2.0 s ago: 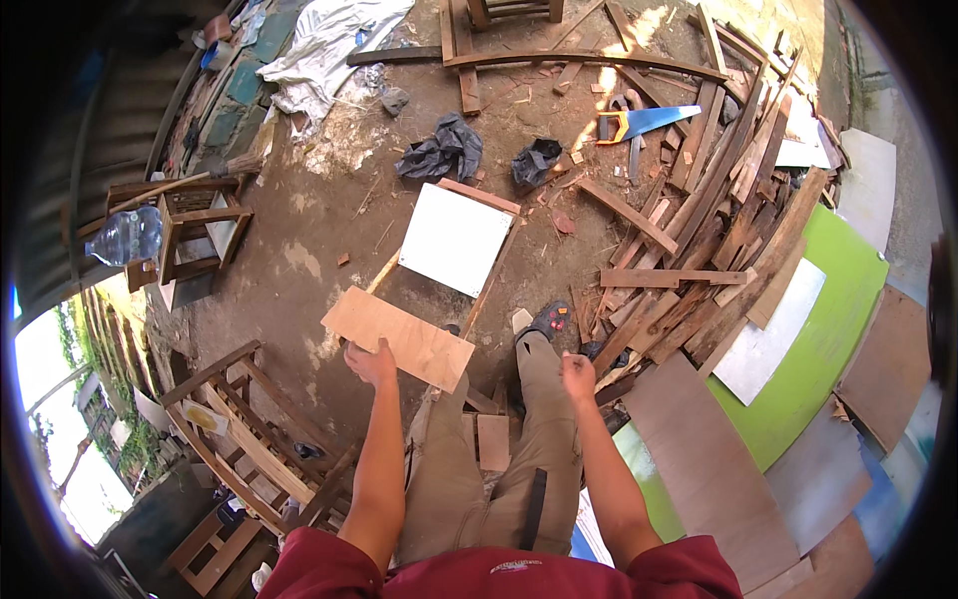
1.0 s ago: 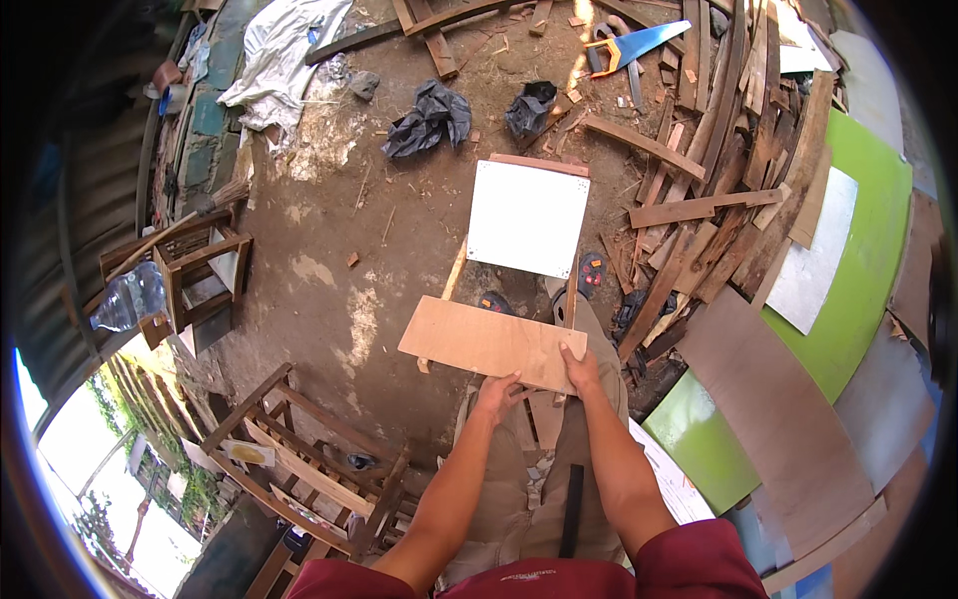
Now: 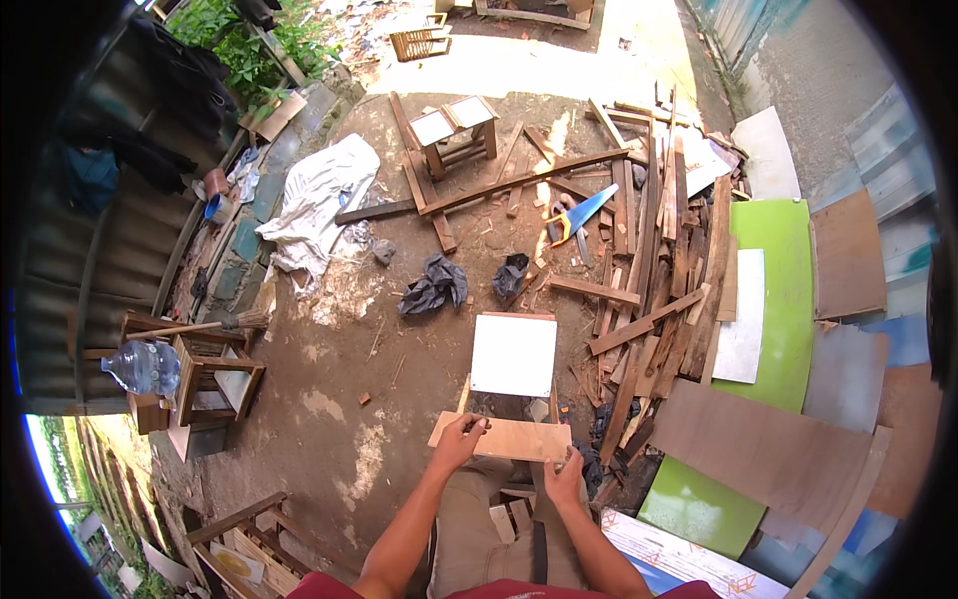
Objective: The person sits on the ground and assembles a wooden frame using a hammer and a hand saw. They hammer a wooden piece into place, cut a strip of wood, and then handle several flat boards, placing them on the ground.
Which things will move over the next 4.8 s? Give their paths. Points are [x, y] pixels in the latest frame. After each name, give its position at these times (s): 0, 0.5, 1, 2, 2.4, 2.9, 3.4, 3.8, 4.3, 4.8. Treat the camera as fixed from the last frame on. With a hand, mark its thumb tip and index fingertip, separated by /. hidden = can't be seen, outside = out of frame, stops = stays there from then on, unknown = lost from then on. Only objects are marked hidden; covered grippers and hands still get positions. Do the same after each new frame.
light brown plywood board: [503, 439] [514, 437] [526, 438] stops
left hand: [483, 421]/[486, 422] [421, 447]/[429, 441] [289, 412]/[299, 412] [322, 282]/[334, 283] [375, 237]/[383, 242] [423, 132]/[433, 140] [402, 161]/[409, 169] [425, 196]/[430, 206] [532, 283]/[528, 288] [529, 313]/[526, 313]
right hand: [549, 460]/[570, 447] [524, 478]/[545, 472] [436, 489]/[452, 484] [446, 305]/[464, 306] [482, 302]/[487, 311] [555, 234]/[552, 247] [558, 186]/[563, 200] [570, 209]/[578, 220] [597, 274]/[601, 281] [588, 249]/[600, 249]

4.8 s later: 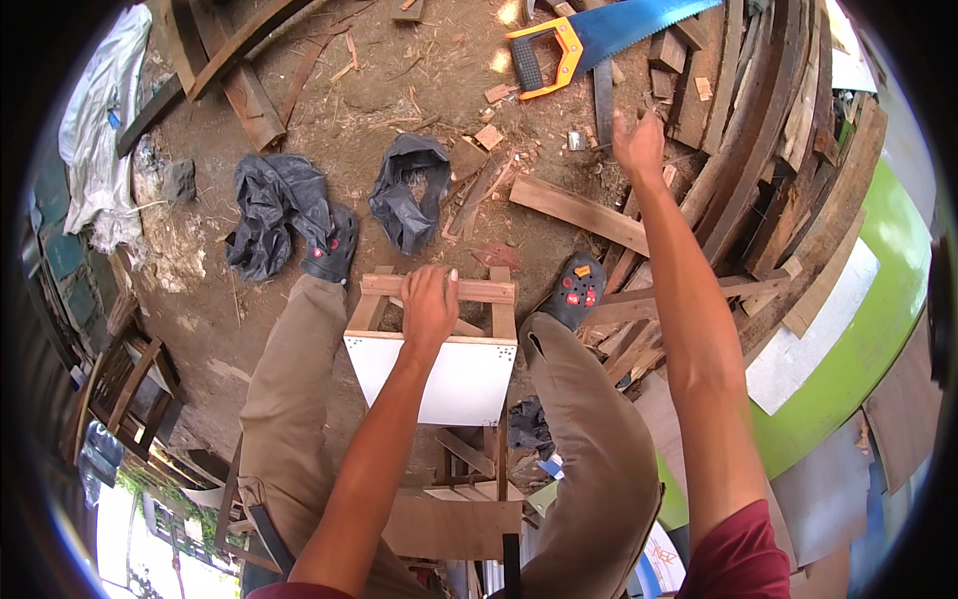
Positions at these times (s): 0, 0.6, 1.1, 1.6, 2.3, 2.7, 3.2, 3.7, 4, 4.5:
blue hand saw with orange handle: [606, 31] [606, 31] [595, 37] [575, 18] [592, 78] [557, 111] [586, 189] [586, 197] [575, 194] [575, 194]
claw hammer with wooden handle: [576, 9] [576, 9] [600, 69] [577, 51] [590, 106] [615, 109] [672, 273] [625, 294] [610, 271] [584, 267]
dark steel machete blade: [603, 99] [603, 99] [546, 98] [517, 64] [497, 181] [517, 166] [600, 260] [575, 279] [546, 251] [488, 199]
left hand: [457, 281]/[452, 273] [466, 306]/[461, 305] [453, 313]/[447, 307] [451, 311]/[444, 304] [452, 302]/[440, 291] [457, 299]/[445, 288] [455, 287]/[440, 270] [443, 287]/[432, 278] [428, 282]/[419, 277] [410, 287]/[395, 277]
right hand: [613, 113]/[640, 112] [616, 81]/[621, 66] [590, 77]/[608, 73] [571, 62]/[594, 72] [582, 115]/[581, 129] [626, 135]/[630, 136] [672, 302]/[683, 301] [627, 324]/[634, 321] [623, 347]/[624, 330] [590, 349]/[591, 333]

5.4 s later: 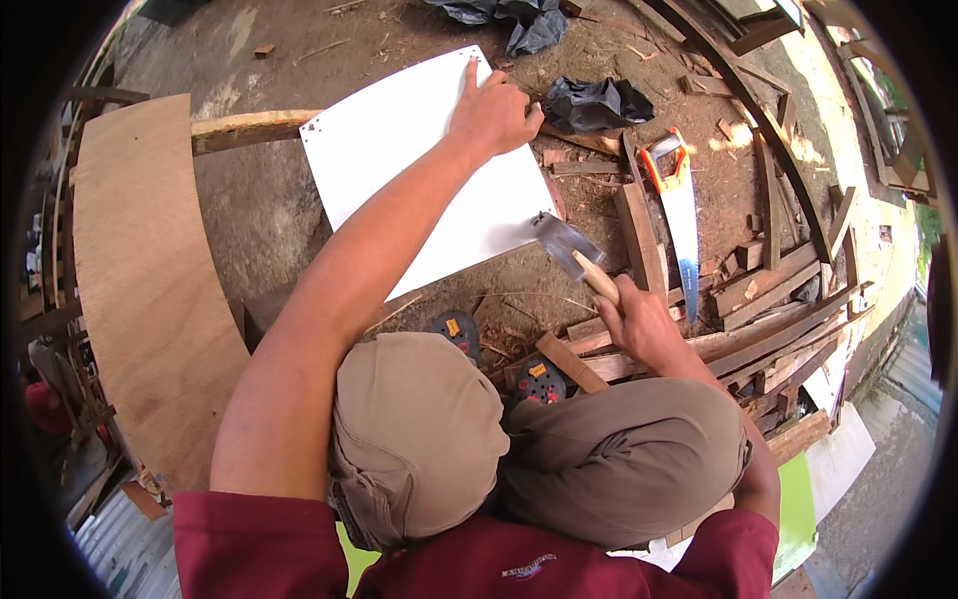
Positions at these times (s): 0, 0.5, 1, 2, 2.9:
claw hammer with wooden handle: [587, 270] [588, 259] [661, 225] [593, 257] [641, 296]
left hand: [535, 109]/[512, 113] [530, 108]/[505, 116] [528, 110]/[504, 115] [519, 87]/[497, 54] [533, 140]/[503, 144]
right hand: [600, 301]/[614, 295] [602, 294]/[617, 296] [656, 271]/[648, 285] [603, 279]/[620, 290] [631, 316]/[615, 341]

